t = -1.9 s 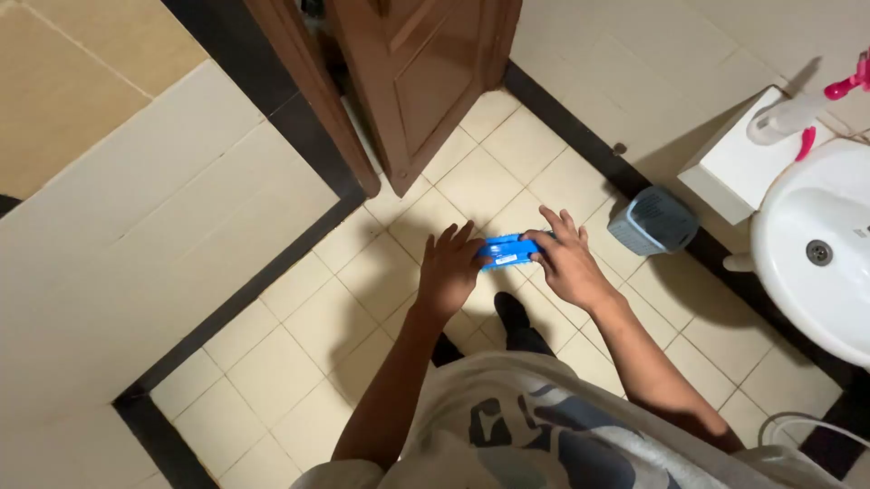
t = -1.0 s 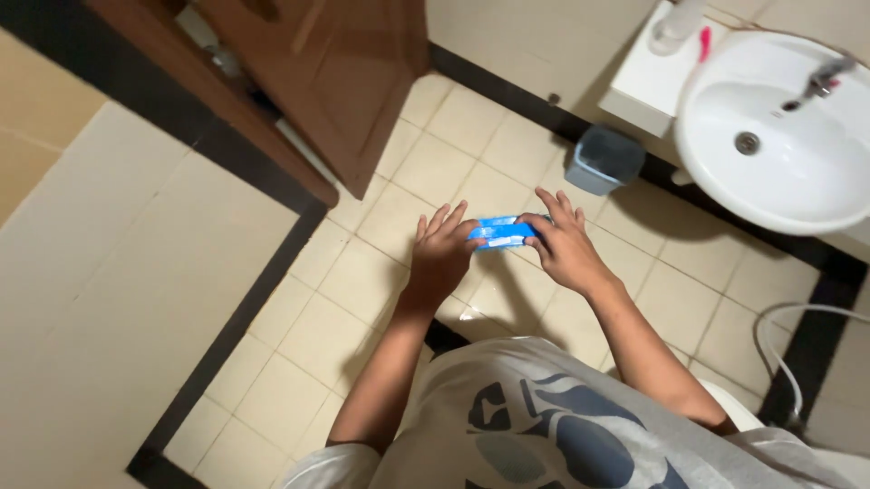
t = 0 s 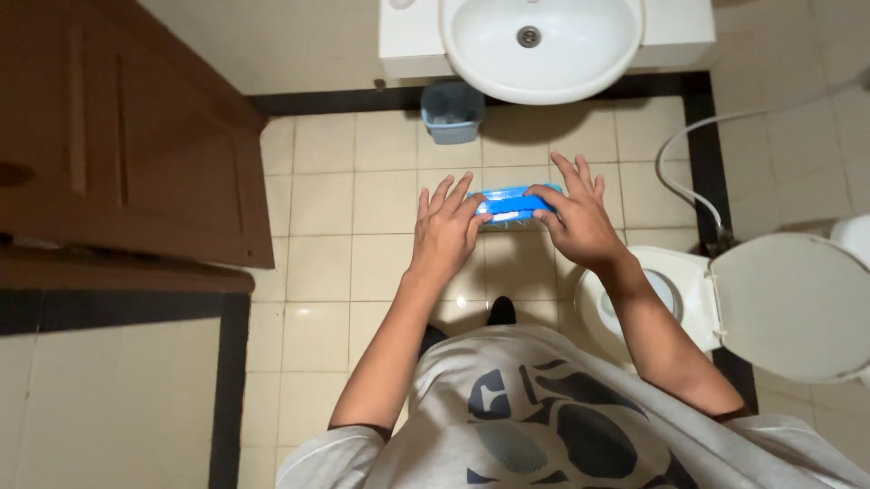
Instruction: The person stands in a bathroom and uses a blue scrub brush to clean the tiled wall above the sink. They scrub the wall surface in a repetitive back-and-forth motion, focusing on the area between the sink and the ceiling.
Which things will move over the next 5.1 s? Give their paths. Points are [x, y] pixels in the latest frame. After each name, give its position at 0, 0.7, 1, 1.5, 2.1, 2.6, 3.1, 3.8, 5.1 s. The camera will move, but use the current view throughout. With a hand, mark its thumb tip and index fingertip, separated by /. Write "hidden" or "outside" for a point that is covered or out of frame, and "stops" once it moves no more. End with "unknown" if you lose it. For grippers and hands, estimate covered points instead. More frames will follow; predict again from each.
blue scrub brush: [514, 205] [526, 194] [502, 190] [471, 178] [445, 169] [469, 160] [564, 132] [650, 121] outside
left hand: [487, 217]/[481, 201] [498, 199]/[494, 181] [476, 196]/[472, 179] [444, 183]/[441, 167] [418, 174]/[415, 155] [442, 162]/[439, 145] [536, 135]/[537, 120] [627, 118]/[632, 100] outside
right hand: [536, 215]/[529, 199] [543, 208]/[539, 192] [523, 201]/[517, 186] [492, 190]/[487, 176] [463, 187]/[461, 169] [486, 178]/[485, 162] [584, 151]/[582, 133] [669, 145]/[675, 123] outside

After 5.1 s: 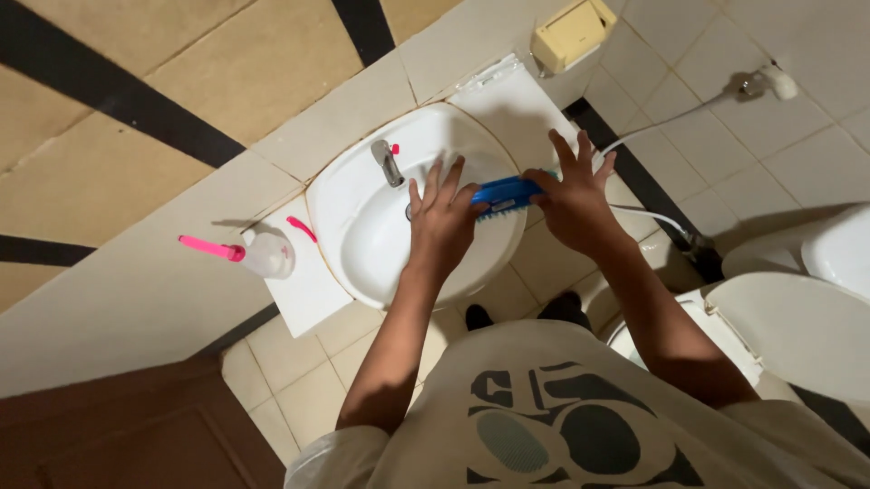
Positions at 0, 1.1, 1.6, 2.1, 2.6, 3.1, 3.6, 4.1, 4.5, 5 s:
blue scrub brush: [504, 196] [470, 180] [464, 192] [508, 158] [548, 137] stops
left hand: [482, 207]/[477, 193] [463, 193]/[448, 189] [460, 209]/[443, 202] [500, 169]/[484, 163] [538, 138]/[527, 128] [537, 139]/[529, 130] [549, 138]/[534, 122] [602, 110]/[591, 83] [676, 110]/[674, 76] [714, 118]/[720, 82]
right hand: [535, 202]/[524, 180] [496, 160]/[474, 155] [490, 175]/[470, 170] [536, 147]/[518, 135] [573, 132]/[565, 112] [570, 146]/[563, 127] [571, 142]/[568, 113] [636, 123]/[647, 89] [719, 118]/[743, 93] [736, 121]/[770, 109]

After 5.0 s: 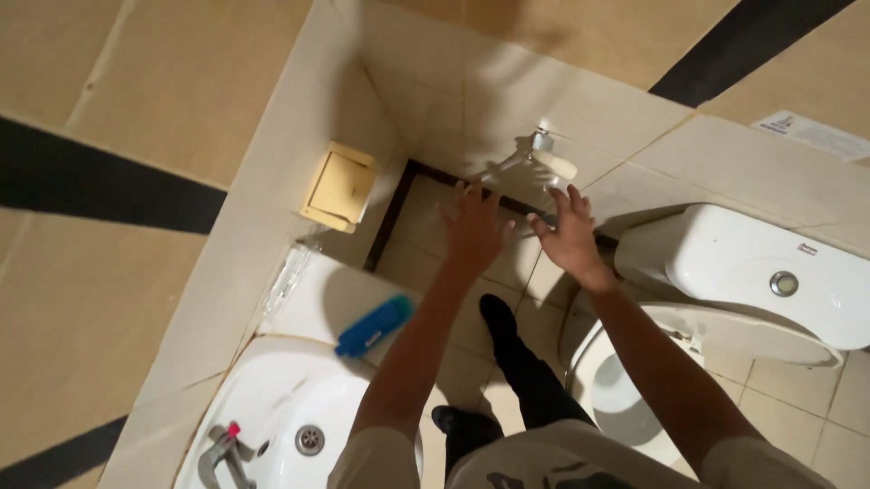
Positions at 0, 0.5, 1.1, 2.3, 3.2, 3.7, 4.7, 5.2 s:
cream bidet sprayer with hose: [552, 163] [552, 163] [562, 153] [350, 274] [226, 469] [246, 452] [301, 483] outside
left hand: [511, 224]/[494, 189] [524, 198]/[516, 158] [524, 195]/[511, 154] [390, 304]/[382, 288] [346, 431]/[352, 413] [340, 418]/[341, 403] [395, 455]/[392, 440] [405, 439]/[402, 423]
right hand: [532, 220]/[554, 188] [528, 172]/[553, 150] [540, 154]/[558, 130] [325, 337]/[290, 297] outside [249, 472]/[247, 468] outside outside

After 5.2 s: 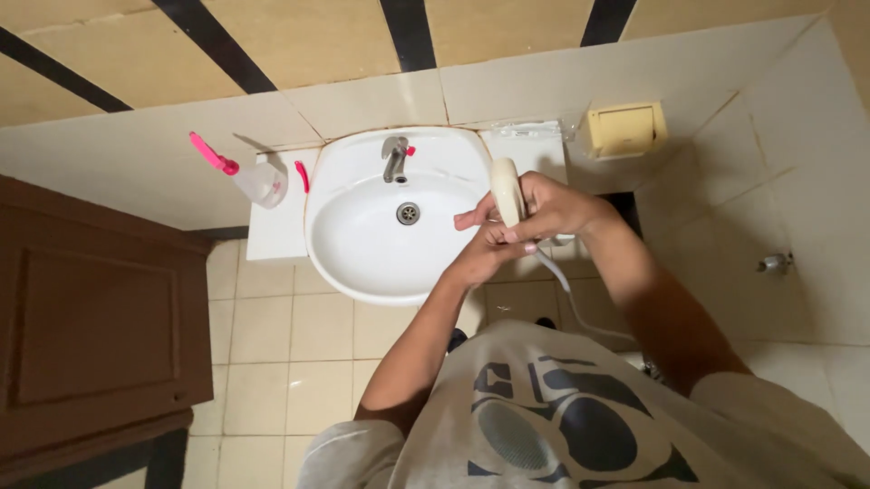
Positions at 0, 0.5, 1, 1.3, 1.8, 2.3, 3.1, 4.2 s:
cream bidet sprayer with hose: [507, 192] [504, 179] [492, 189] [494, 187] [476, 179] [441, 189] [486, 181] [407, 226]
left hand: [531, 247]/[538, 241] [534, 237]/[535, 230] [526, 247]/[528, 238] [524, 245]/[526, 237] [518, 237]/[523, 236] [494, 241]/[501, 231] [518, 244]/[528, 231] [468, 265]/[469, 253]
right hand: [503, 238]/[477, 221] [498, 219]/[473, 194] [488, 232]/[465, 214] [487, 233]/[463, 211] [474, 220]/[452, 204] [441, 228]/[421, 218] [478, 212]/[463, 206] [410, 269]/[394, 260]

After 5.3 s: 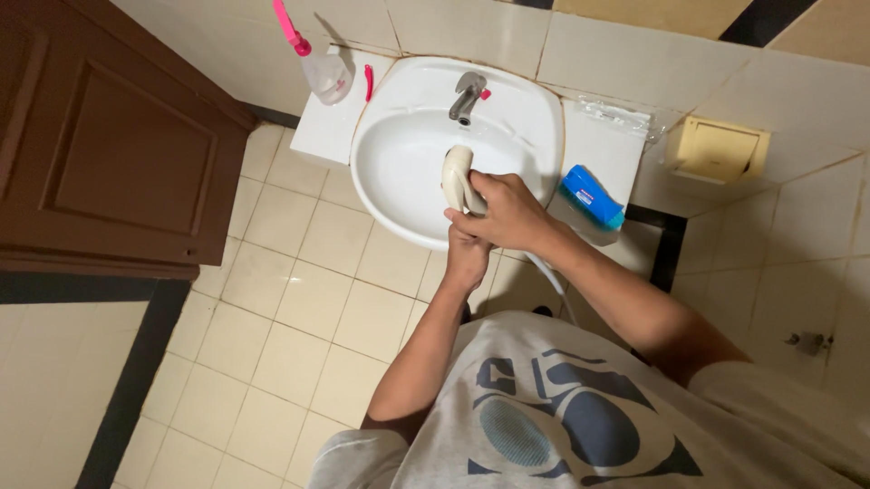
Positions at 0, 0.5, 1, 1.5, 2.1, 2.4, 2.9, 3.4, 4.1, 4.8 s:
cream bidet sprayer with hose: [459, 179] [489, 166] [457, 185] [445, 207] [522, 180] [583, 174] [659, 188] [671, 194] [587, 170] [525, 159]
left hand: [494, 225]/[500, 224] [516, 221]/[519, 231] [494, 223]/[499, 227] [484, 233]/[485, 230] [549, 218]/[550, 209] [595, 218]/[598, 204] [647, 227]/[655, 199] [645, 234]/[656, 224] [588, 216]/[592, 206] [534, 218]/[533, 226]
right hand: [450, 217]/[471, 198] [477, 200]/[499, 193] [457, 227]/[456, 198] [445, 249]/[459, 223] [512, 220]/[541, 202] [564, 210]/[590, 189] [634, 213]/[666, 177] [649, 218]/[681, 187] [565, 201]/[583, 163] [504, 193]/[493, 164]

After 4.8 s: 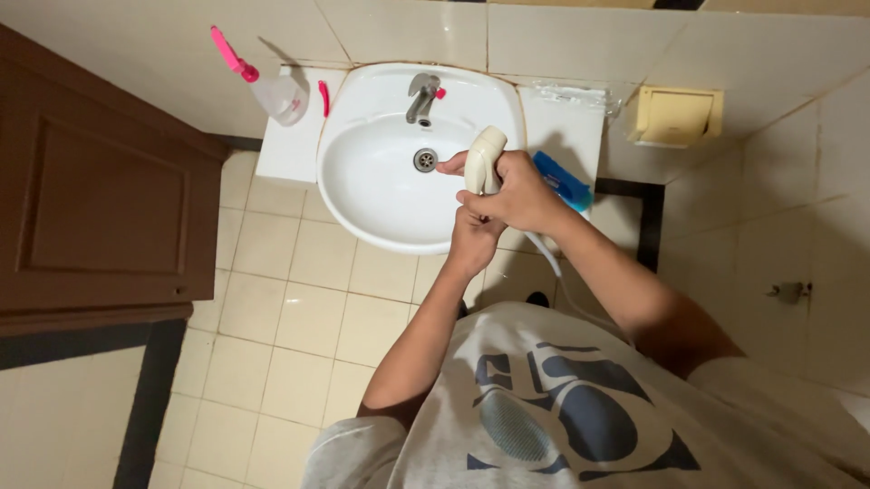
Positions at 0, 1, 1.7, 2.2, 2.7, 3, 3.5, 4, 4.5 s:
cream bidet sprayer with hose: [483, 160] [505, 169] [693, 199] [780, 250] [844, 295] [865, 311] [844, 321] [796, 309] [778, 298]
left hand: [504, 215]/[504, 223] [517, 223]/[521, 223] [642, 236]/[653, 232] [696, 265]/[713, 264] [767, 290]/[787, 279] [797, 292]/[827, 285] [797, 295]/[816, 286] [765, 285]/[785, 281] [757, 281]/[787, 275]
right hand: [463, 198]/[448, 171] [477, 198]/[471, 174] [667, 212]/[671, 176] [755, 251]/[775, 222] [846, 291]/[844, 267] outside [848, 309]/[866, 298] [791, 293]/[809, 291] [770, 284]/[790, 284]

